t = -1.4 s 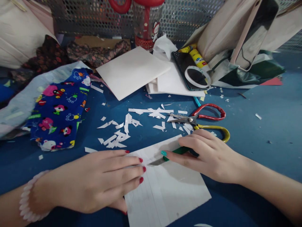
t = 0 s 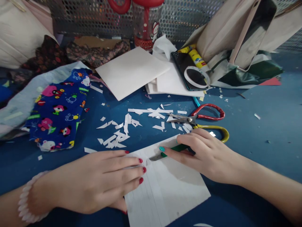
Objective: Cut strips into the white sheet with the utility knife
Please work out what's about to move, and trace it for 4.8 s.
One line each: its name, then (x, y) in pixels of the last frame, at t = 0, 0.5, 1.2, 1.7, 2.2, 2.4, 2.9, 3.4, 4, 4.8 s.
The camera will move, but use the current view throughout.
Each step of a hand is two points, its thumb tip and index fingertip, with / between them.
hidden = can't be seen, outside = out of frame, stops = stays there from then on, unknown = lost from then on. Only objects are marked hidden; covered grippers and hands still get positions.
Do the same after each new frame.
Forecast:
right hand: (183, 150)/(162, 147) (183, 148)/(163, 145) (183, 146)/(161, 145) (183, 149)/(163, 149) (185, 148)/(164, 147) (182, 146)/(163, 145) (182, 146)/(162, 147) (176, 152)/(162, 150) (185, 146)/(165, 147) (183, 144)/(163, 146)

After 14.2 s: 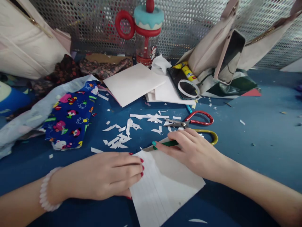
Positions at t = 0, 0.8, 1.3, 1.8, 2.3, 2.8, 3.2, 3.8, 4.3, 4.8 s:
green utility knife: (163, 145) (163, 148) (162, 150) (163, 150) (167, 147) (178, 139) (173, 148) (169, 149) stops
white lined sheet: (163, 181) (164, 185) (164, 185) (164, 186) (168, 184) (169, 182) (169, 181) (167, 177) stops
left hand: (135, 191)/(141, 178) (129, 159)/(142, 156) (132, 162)/(142, 159) (124, 154)/(134, 151) (132, 179)/(139, 171) (135, 181)/(142, 175) (133, 181)/(142, 176) (131, 177)/(142, 175) stops
right hand: (171, 146)/(157, 143) (173, 148)/(157, 145) (170, 151)/(156, 148) (171, 151)/(156, 148) (177, 147)/(162, 145) (188, 140)/(169, 138) (184, 147)/(172, 150) (179, 147)/(171, 151) stops

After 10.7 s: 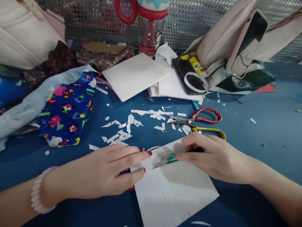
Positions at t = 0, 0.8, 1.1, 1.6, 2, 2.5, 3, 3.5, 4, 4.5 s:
green utility knife: (176, 158) (178, 142) (174, 146) (174, 148) (176, 151) (176, 154) (178, 158) (178, 161) (183, 176) (184, 158)
small white paper sliver: hidden hidden hidden hidden (151, 157) (152, 159) (154, 163) (162, 176) (164, 194) (166, 189)
left hand: (132, 175)/(140, 173) (133, 177)/(144, 173) (132, 179)/(144, 174) (133, 178)/(144, 173) (134, 181)/(144, 173) (135, 180)/(144, 174) (135, 181)/(144, 173) (135, 182)/(143, 174) (136, 184)/(144, 173) (137, 181)/(142, 172)
right hand: (189, 151)/(176, 158) (189, 143)/(176, 143) (185, 147)/(174, 147) (183, 149)/(173, 149) (187, 149)/(175, 151) (189, 151)/(177, 155) (190, 153)/(179, 160) (193, 156)/(178, 163) (198, 171)/(182, 175) (199, 159)/(185, 158)

